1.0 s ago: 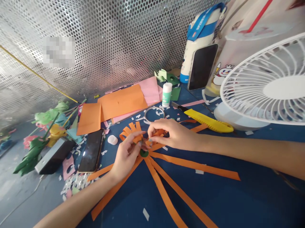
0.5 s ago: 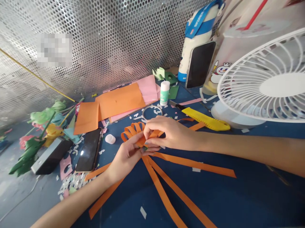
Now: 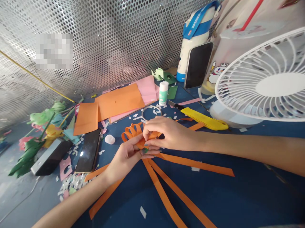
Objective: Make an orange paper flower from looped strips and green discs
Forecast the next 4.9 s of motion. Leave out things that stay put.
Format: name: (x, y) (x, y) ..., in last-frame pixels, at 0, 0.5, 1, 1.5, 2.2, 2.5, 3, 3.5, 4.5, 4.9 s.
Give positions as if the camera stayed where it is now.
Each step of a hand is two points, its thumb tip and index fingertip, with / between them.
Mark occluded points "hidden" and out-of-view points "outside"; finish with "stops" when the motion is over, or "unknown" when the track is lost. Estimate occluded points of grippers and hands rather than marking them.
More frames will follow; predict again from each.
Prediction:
thin roll of double-sided tape: (152, 113) (152, 113) (152, 113) (152, 113) (152, 113) (152, 113) (151, 113) (150, 103) (145, 124) (150, 124)
left hand: (151, 148)/(154, 134) (151, 149)/(155, 134) (155, 150)/(157, 135) (156, 150)/(156, 138) (149, 146)/(143, 126) (143, 143)/(135, 123) (138, 139)/(147, 134) (124, 134)/(130, 126) (138, 139)/(141, 137) (141, 138)/(143, 140)
right hand: (145, 142)/(150, 141) (145, 142)/(149, 141) (144, 142)/(150, 142) (144, 143)/(149, 143) (145, 138)/(148, 140) (153, 119)/(147, 120) (152, 118)/(154, 120) (157, 108)/(152, 106) (148, 132)/(143, 134) (147, 132)/(147, 136)

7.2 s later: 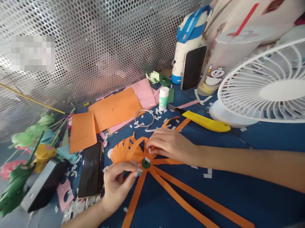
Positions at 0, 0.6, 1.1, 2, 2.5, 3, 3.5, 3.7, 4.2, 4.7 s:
orange paper strip flower with green discs: (145, 161) (143, 163) (144, 164) (148, 169) (149, 167) (147, 162) (146, 162) (146, 164) stops
left hand: (137, 171)/(139, 175) (137, 173)/(139, 179) (138, 173)/(139, 178) (132, 169)/(131, 173) (149, 152)/(147, 155) (146, 151)/(145, 145) (147, 150)/(142, 141) (149, 152)/(145, 144) (157, 161)/(158, 154) (153, 158)/(155, 159)
right hand: (150, 147)/(149, 148) (146, 158)/(145, 159) (149, 158)/(149, 162) (167, 115)/(162, 121) (167, 136)/(157, 142) (160, 148)/(148, 129) (160, 155)/(145, 138) (158, 156)/(146, 143) (159, 151)/(161, 152) (157, 156)/(161, 157)

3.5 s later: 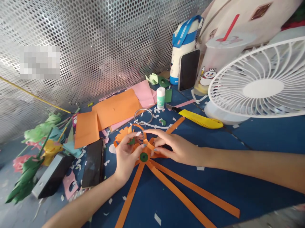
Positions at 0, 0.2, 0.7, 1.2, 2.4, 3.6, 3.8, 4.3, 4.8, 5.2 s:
left hand: (145, 143)/(140, 136) (146, 145)/(143, 139) (154, 154)/(155, 148) (150, 151)/(153, 153) (149, 151)/(147, 140) (149, 150)/(145, 136) (148, 149)/(145, 136) (149, 147)/(142, 135) (150, 149)/(143, 135) (151, 150)/(145, 136)
right hand: (156, 149)/(143, 133) (155, 149)/(144, 138) (155, 143)/(157, 145) (153, 148)/(156, 149) (152, 149)/(156, 150) (153, 142)/(155, 144) (152, 144)/(153, 139) (153, 144)/(150, 145) (154, 144)/(155, 146) (156, 145)/(154, 148)

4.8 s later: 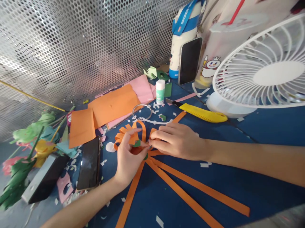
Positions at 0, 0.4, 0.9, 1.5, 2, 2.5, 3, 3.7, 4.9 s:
left hand: (149, 146)/(141, 131) (150, 148)/(144, 132) (150, 150)/(148, 136) (147, 146)/(144, 135) (148, 148)/(146, 136) (146, 146)/(143, 135) (148, 152)/(143, 140) (135, 144)/(134, 126) (139, 146)/(137, 126)
right hand: (154, 140)/(155, 143) (156, 141)/(154, 145) (159, 144)/(157, 147) (159, 139)/(161, 143) (158, 142)/(161, 148) (163, 120)/(155, 124) (154, 142)/(154, 149) (141, 138)/(140, 140) (142, 139)/(146, 139)

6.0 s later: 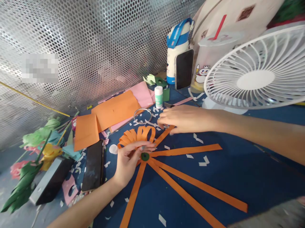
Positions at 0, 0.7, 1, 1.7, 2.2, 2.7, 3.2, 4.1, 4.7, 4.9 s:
thin roll of double-sided tape: (142, 116) (142, 116) (142, 116) (142, 116) (148, 109) (146, 123) (146, 127) (146, 133) (147, 126) (150, 109)
left hand: (144, 145)/(151, 143) (145, 146)/(146, 138) (149, 150)/(150, 150) (148, 150)/(146, 152) (144, 146)/(143, 145) (137, 142)/(135, 135) (137, 142)/(137, 139) (143, 146)/(143, 147) (145, 150)/(145, 152) (138, 142)/(138, 142)
right hand: (170, 130)/(166, 130) (154, 139)/(152, 138) (149, 149)/(150, 148) (144, 135)/(145, 134) (151, 113)/(152, 114) (152, 132)/(153, 133) (151, 139)/(149, 141) (149, 143)/(156, 149) (151, 128)/(161, 137) (156, 116)/(160, 122)

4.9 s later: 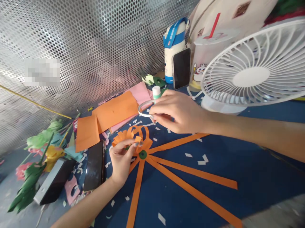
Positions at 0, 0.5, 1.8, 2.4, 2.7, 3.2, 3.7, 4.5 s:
thin roll of double-sided tape: (148, 109) (158, 114) stops
left hand: (137, 142)/(137, 142) (140, 144)/(140, 141) (140, 144)/(140, 137) (142, 148)/(142, 140) (141, 144)/(143, 145) (141, 143)/(141, 144) (142, 145)/(143, 146) (142, 146)/(145, 146)
right hand: (153, 116)/(158, 122) (144, 137)/(146, 138) (140, 136)/(143, 139) (141, 139)/(144, 135) (144, 139)/(146, 141) (146, 137)/(146, 139) (145, 141)/(146, 142) (149, 141)/(149, 146)

